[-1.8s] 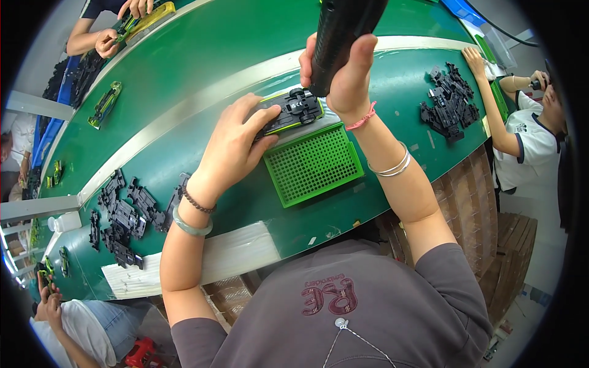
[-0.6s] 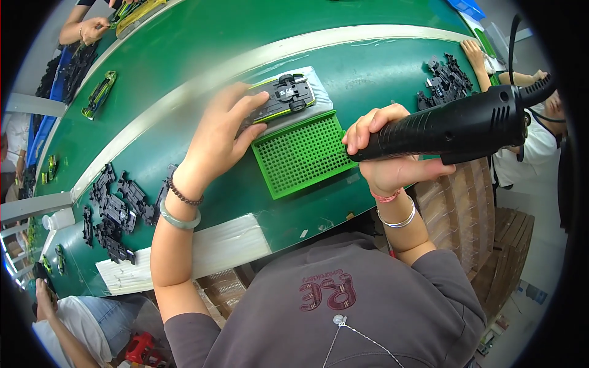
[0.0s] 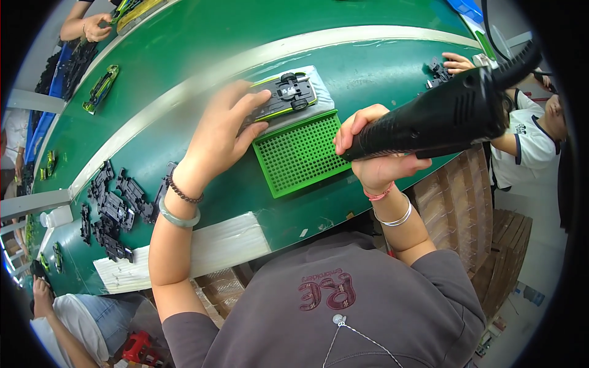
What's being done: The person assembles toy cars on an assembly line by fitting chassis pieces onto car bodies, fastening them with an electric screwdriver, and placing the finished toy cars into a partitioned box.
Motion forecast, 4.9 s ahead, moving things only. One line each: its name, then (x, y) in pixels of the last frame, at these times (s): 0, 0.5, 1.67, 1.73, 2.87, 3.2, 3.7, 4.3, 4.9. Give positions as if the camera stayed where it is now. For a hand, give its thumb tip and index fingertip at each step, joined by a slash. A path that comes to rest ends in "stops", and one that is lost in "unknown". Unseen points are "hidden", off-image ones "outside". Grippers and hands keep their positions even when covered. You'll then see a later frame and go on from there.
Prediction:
black electric screwdriver: (431, 118) (390, 22) (211, 39) (211, 42) (416, 66) (403, 63) (402, 63) (387, 67) (388, 48)
lime green toy car: (280, 96) (263, 102) (267, 103) (267, 103) (207, 68) (141, 76) (288, 8) (198, 41) (219, 285)
left hand: (261, 124)/(266, 93) (234, 137)/(223, 94) (235, 133)/(221, 107) (236, 133)/(221, 108) (188, 72)/(185, 42) (153, 71)/(148, 54) outside (187, 58)/(176, 46) (187, 355)/(178, 355)
right hand: (443, 171)/(359, 125) (477, 100)/(293, 32) (225, 59)/(196, 80) (224, 54)/(197, 83) (433, 94)/(381, 69) (418, 95)/(364, 75) (415, 99)/(362, 76) (400, 105)/(359, 85) (406, 64)/(362, 47)

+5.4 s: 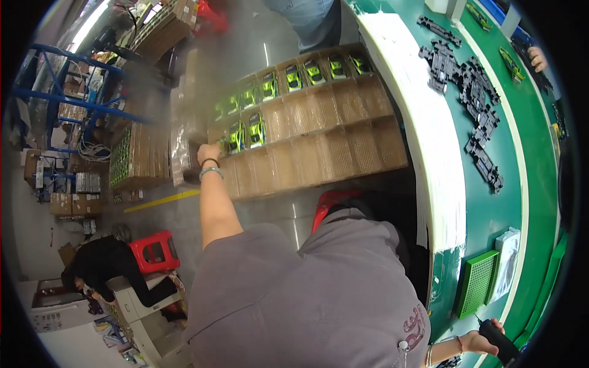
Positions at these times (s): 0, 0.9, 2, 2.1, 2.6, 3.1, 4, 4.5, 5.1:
black electric screwdriver: (500, 342) (488, 342) (487, 342) (487, 341) (487, 341) (488, 341) (488, 342) (485, 348) (484, 350)
lime green toy car: (221, 145) hidden hidden hidden hidden hidden hidden hidden (269, 142)
right hand: (494, 355)/(501, 326) (480, 350)/(491, 325) (478, 348)/(487, 325) (478, 349)/(487, 324) (478, 348)/(488, 323) (479, 347)/(489, 323) (478, 349)/(487, 325) (476, 356)/(487, 329) (475, 359)/(486, 331)

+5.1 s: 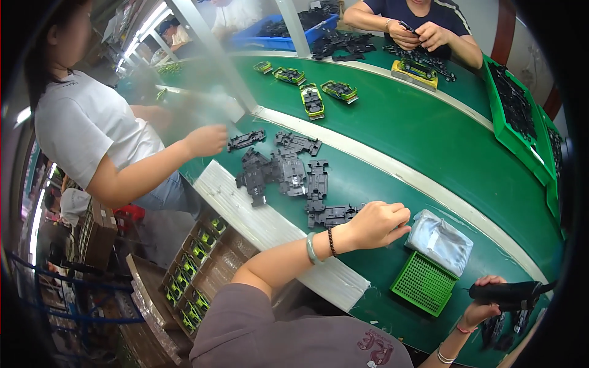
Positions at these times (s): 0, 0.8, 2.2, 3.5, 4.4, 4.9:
lime green toy car: (312, 101) (312, 101) (312, 101) (441, 140) (437, 147) (453, 148)
left hand: (406, 230)/(400, 224) (408, 229)/(397, 225) (408, 232)/(396, 228) (424, 147)/(426, 132) (423, 131)/(442, 127) (439, 153)/(446, 136)

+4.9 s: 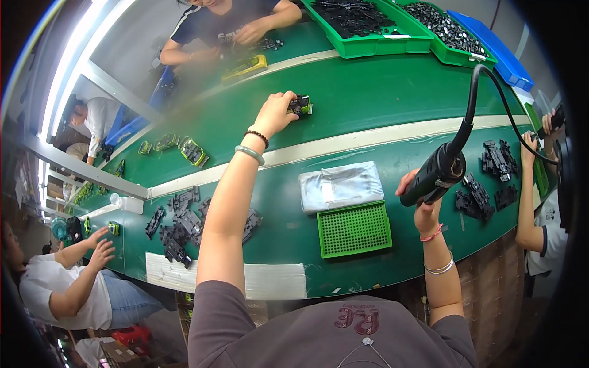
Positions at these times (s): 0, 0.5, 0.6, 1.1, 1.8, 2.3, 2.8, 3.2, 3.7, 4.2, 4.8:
black electric screwdriver: (433, 176) (433, 174) (432, 175) (432, 166) (427, 168) (437, 170) (441, 188) (418, 196) (411, 203) (418, 196) (414, 135)
lime green toy car: (296, 106) (300, 106) (297, 106) (344, 183) stops
left hand: (297, 117)/(293, 98) (294, 117)/(297, 100) (293, 119)/(296, 102) (335, 201)/(348, 176) (341, 196)/(356, 182) stops
right hand: (429, 208)/(407, 181) (430, 207)/(404, 184) (429, 205)/(403, 183) (423, 200)/(404, 177) (413, 204)/(403, 176) (429, 208)/(404, 181) (456, 246)/(387, 194) (432, 244)/(365, 208) (414, 251)/(356, 213) (431, 245)/(363, 207) (436, 168)/(377, 141)

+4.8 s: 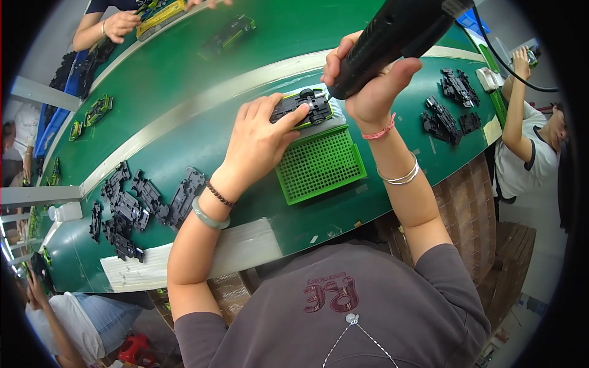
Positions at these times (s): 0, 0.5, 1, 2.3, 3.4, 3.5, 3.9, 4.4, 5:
black electric screwdriver: (391, 39) (351, 42) (374, 51) (426, 130) (250, 50) (248, 51) (233, 55) (438, 72) (420, 94)
lime green toy car: (300, 109) (299, 110) (297, 110) (299, 109) (286, 115) (286, 115) (287, 114) (288, 112) (130, 109)
left hand: (294, 132)/(306, 107) (292, 131)/(306, 107) (290, 130)/(305, 108) (288, 130)/(303, 106) (258, 142)/(245, 112) (258, 143)/(245, 112) (257, 145)/(240, 116) (261, 141)/(254, 102) (144, 99)/(134, 88)
right hand: (428, 74)/(338, 51) (381, 43)/(318, 58) (416, 64)/(333, 66) (436, 184)/(359, 139) (273, 61)/(230, 91) (270, 61)/(230, 93) (246, 63)/(227, 99) (456, 115)/(391, 79) (429, 127)/(387, 102)

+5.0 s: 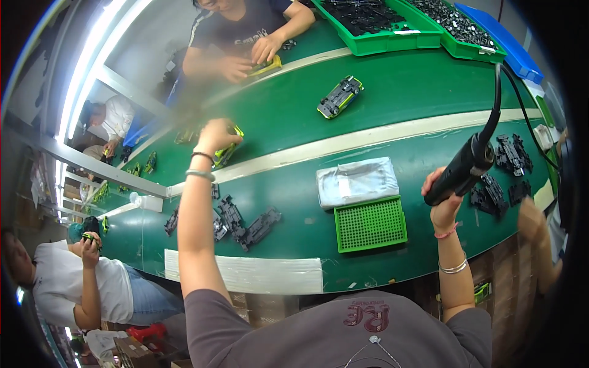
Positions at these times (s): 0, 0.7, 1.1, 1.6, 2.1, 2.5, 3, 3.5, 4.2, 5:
black electric screwdriver: (459, 170) (463, 176) (460, 161) (459, 149) (444, 145) (440, 162) (438, 165) (434, 171) (427, 179) (431, 185)
lime green toy car: (227, 145) (297, 91) (186, 223) (220, 349) (192, 314) (186, 294) (188, 289) (191, 288) (217, 142) (239, 126)
left hand: (241, 141)/(233, 130) (294, 99)/(292, 87) (186, 231)/(178, 219) (217, 354)/(213, 349) (175, 323)/(192, 304) (167, 302)/(186, 282) (168, 294)/(181, 277) (175, 293)/(186, 276) (224, 145)/(211, 141) (232, 135)/(237, 117)
right hand: (460, 202)/(434, 177) (462, 208)/(433, 181) (465, 181)/(437, 163) (467, 168)/(440, 147) (443, 163)/(454, 176) (437, 176)/(453, 174) (436, 180)/(452, 176) unknown

